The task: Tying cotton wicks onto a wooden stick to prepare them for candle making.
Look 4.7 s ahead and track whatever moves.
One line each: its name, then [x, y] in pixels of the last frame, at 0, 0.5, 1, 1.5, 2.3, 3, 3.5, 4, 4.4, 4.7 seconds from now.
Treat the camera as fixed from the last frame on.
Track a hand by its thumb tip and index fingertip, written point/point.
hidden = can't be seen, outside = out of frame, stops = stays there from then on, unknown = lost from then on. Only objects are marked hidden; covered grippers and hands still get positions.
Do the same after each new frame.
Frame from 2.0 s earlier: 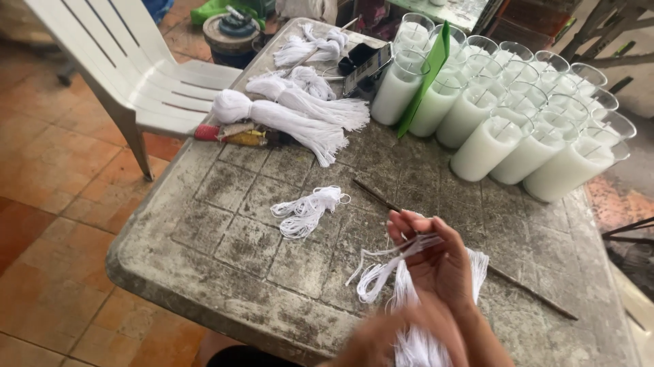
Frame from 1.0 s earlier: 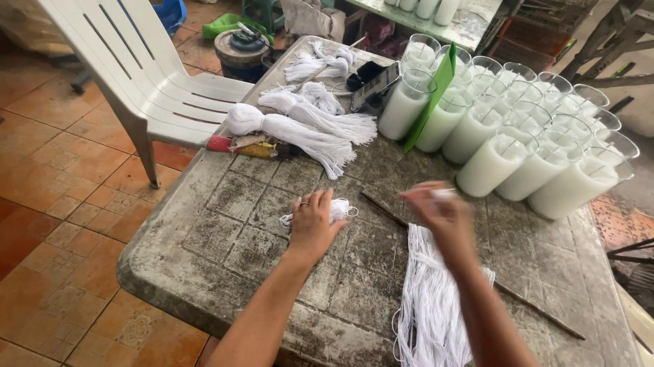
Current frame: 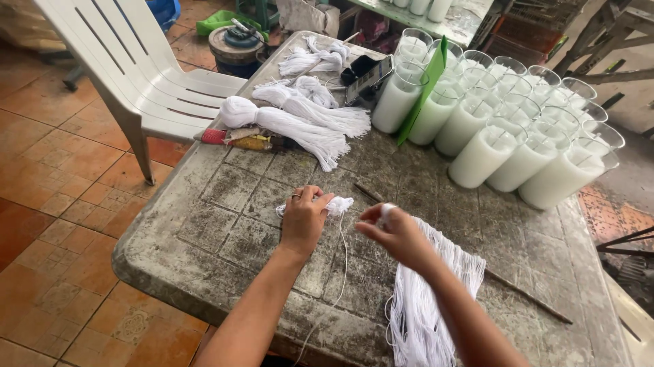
small bundle of looped white wicks: [317, 207] [312, 202] [299, 208] stops
thin bunch of knotted white wicks: [387, 212] [407, 223] [403, 216] [428, 193] [443, 208] [352, 235] [375, 235] [377, 234] [405, 207] [451, 205]
single white wick strand: [342, 275] [369, 187] [379, 258] [388, 219] [360, 240] [336, 241] [350, 240] [346, 236] [369, 224] [362, 209]
left hand: [326, 211]/[329, 198] [314, 210]/[316, 194] [377, 221]/[397, 210] [379, 238]/[388, 259] [307, 252]/[300, 263] [331, 250]/[325, 250] [347, 237]/[343, 243] [331, 227]/[339, 237] [357, 238]/[369, 240] [300, 216]/[305, 219]
right hand: [357, 233]/[363, 226] [410, 191]/[401, 200] [376, 225]/[379, 238] [405, 194]/[408, 209] [420, 221]/[425, 216] [333, 253]/[333, 245] [353, 246]/[352, 249] [354, 243]/[352, 243] [375, 209]/[376, 203] [422, 199]/[427, 192]

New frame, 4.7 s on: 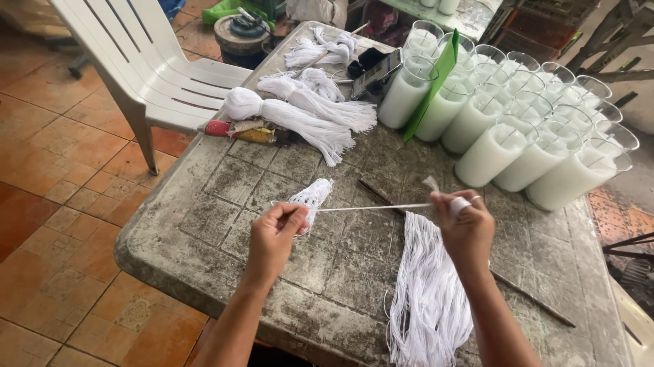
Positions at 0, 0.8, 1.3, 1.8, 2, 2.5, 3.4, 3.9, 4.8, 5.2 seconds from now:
small bundle of looped white wicks: [308, 201] [308, 201] [308, 201] [308, 201] [308, 201] [308, 201] [308, 201] [308, 201] [308, 201] [356, 210]
thin bunch of knotted white wicks: [458, 207] [408, 230] [429, 232] [427, 232] [424, 230] [394, 257] [402, 235] [400, 234] [428, 241] [428, 230]
single white wick strand: [368, 208] [350, 237] [391, 236] [410, 216] [409, 221] [411, 225] [405, 227] [403, 219] hidden hidden
left hand: [305, 213]/[310, 217] [370, 244]/[370, 242] [398, 260]/[395, 260] [410, 218]/[405, 220] [410, 224]/[410, 218] [408, 221]/[409, 217] [400, 223]/[397, 228] [397, 216]/[391, 215] [392, 228]/[390, 227] [359, 201]/[364, 194]
right hand: [429, 199]/[434, 192] [376, 245]/[372, 239] [404, 226]/[404, 227] [414, 224]/[414, 228] [416, 223]/[412, 224] [415, 221]/[413, 234] [422, 215]/[402, 215] [409, 225]/[409, 230] [479, 207]/[454, 214] [414, 224]/[408, 223]

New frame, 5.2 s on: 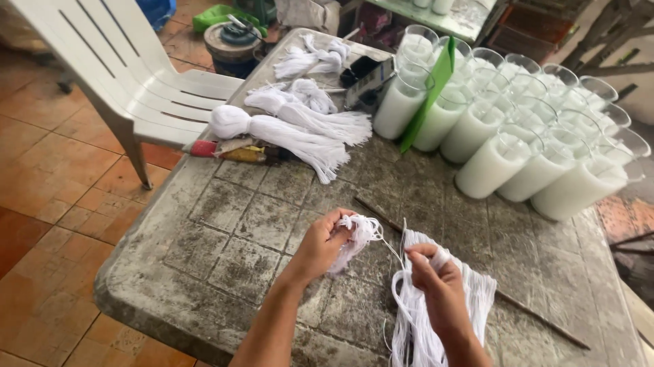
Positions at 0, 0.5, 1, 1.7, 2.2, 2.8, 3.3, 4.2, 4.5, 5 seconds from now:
small bundle of looped white wicks: [350, 240] [374, 263] [308, 213] [301, 214] stops
thin bunch of knotted white wicks: [429, 265] [430, 266] [477, 330] [500, 310] [437, 273] [427, 264] [449, 290] [436, 296] stops
single white wick strand: [391, 250] [402, 261] [386, 256] [401, 316] [363, 331] [367, 318] [370, 255] [388, 265] [379, 259] [367, 259]
left hand: [353, 232]/[358, 223] [374, 248]/[385, 250] [301, 209]/[305, 199] [326, 235]/[349, 219] [373, 281]/[386, 265] [380, 277]/[377, 244] [291, 280]/[287, 289] [335, 273]/[329, 274] [304, 264]/[299, 269] [316, 266]/[306, 263]
right hand: [414, 258]/[407, 256] [424, 258]/[422, 267] outside [454, 331]/[449, 329] [402, 306]/[398, 268] [386, 289]/[381, 278] [455, 235]/[449, 240] [460, 245]/[450, 250] [464, 241]/[455, 245] [442, 250]/[447, 250]

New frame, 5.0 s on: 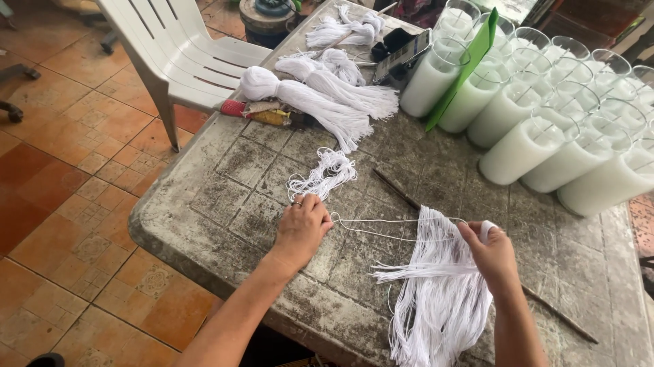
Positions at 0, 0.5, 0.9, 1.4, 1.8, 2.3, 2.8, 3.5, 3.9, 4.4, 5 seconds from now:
thin bunch of knotted white wicks: [445, 269] [415, 244] [414, 225] [422, 237] [389, 259] [398, 245] [397, 255] [398, 272] [399, 272] [394, 263] [445, 284]
single white wick strand: [383, 226] [380, 248] [361, 314] [381, 297] [356, 272] [375, 254] [387, 231] [398, 232] [406, 223] [389, 234] [401, 207]
left hand: [332, 228]/[323, 224] [378, 246]/[371, 241] [347, 216]/[351, 206] [373, 308]/[365, 302] [364, 255]/[362, 256] [362, 242]/[371, 251] [381, 231]/[383, 227] [390, 249]/[388, 246] [387, 247]/[380, 242] [392, 224]/[388, 217] [317, 215]/[326, 221]
right hand: [460, 225]/[465, 227] [380, 255]/[377, 245] [386, 233]/[386, 237] [400, 231]/[391, 232] [370, 277]/[363, 268] [378, 243]/[376, 253] [380, 240]/[372, 238] [404, 229]/[386, 222] [400, 232]/[389, 237] [382, 248]/[372, 255] [482, 205]/[474, 203]

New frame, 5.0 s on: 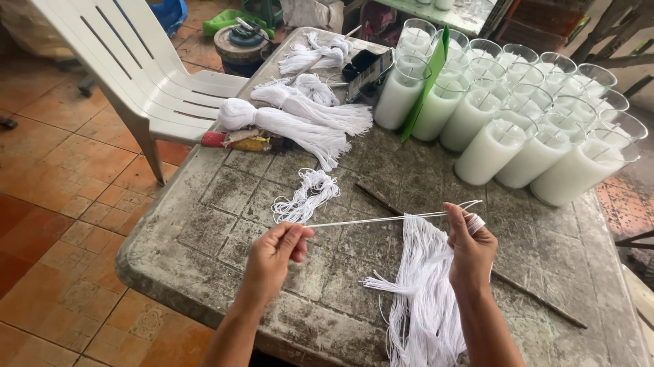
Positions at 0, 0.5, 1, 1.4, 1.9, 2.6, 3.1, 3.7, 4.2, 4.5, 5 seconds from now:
thin bunch of knotted white wicks: [429, 288] [407, 280] [426, 280] [389, 236] [340, 248] [352, 232] [366, 276] [400, 267] [393, 289] [393, 288] [379, 305]
single white wick strand: [378, 219] [367, 246] [365, 222] [347, 264] [314, 243] [312, 239] [310, 272] [381, 244] [386, 245] [385, 250] [375, 252]
left hand: [299, 235]/[309, 240] [348, 234]/[347, 216] [286, 231]/[290, 232] [326, 240]/[322, 238] [300, 246]/[311, 243] [308, 266]/[314, 271] [337, 253]/[338, 238] [375, 244]/[368, 244] [383, 255]/[381, 243] [387, 252]/[386, 236] [365, 250]/[364, 250]
right hand: [453, 209]/[446, 207] [401, 227]/[397, 227] [455, 217]/[451, 210] [370, 225]/[343, 221] [311, 248]/[316, 246] [318, 233]/[313, 225] [352, 254]/[348, 250] [381, 251]/[385, 248] [398, 242]/[388, 246] [393, 242]/[385, 251] [388, 246]/[387, 258]

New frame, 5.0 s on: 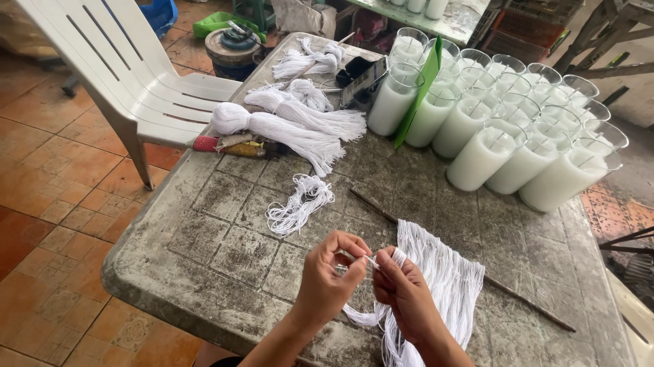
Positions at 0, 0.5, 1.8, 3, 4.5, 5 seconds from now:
small bundle of looped white wicks: [300, 204] [300, 204] [300, 204] [299, 195] [302, 208] [277, 220]
thin bunch of knotted white wicks: [374, 314] [362, 315] [370, 282] [458, 228] outside [454, 243]
single white wick strand: [370, 261] [365, 261] [355, 252] hidden hidden hidden
left hand: [361, 260]/[359, 259] [351, 252]/[345, 243] [349, 251]/[347, 236] [316, 207]/[311, 207] [317, 209]/[318, 194] [332, 231]/[341, 210]
right hand: [382, 254]/[382, 267] [382, 259]/[369, 271] [365, 264]/[367, 278] [561, 191]/[543, 219] outside/[484, 337] [426, 256]/[428, 266]

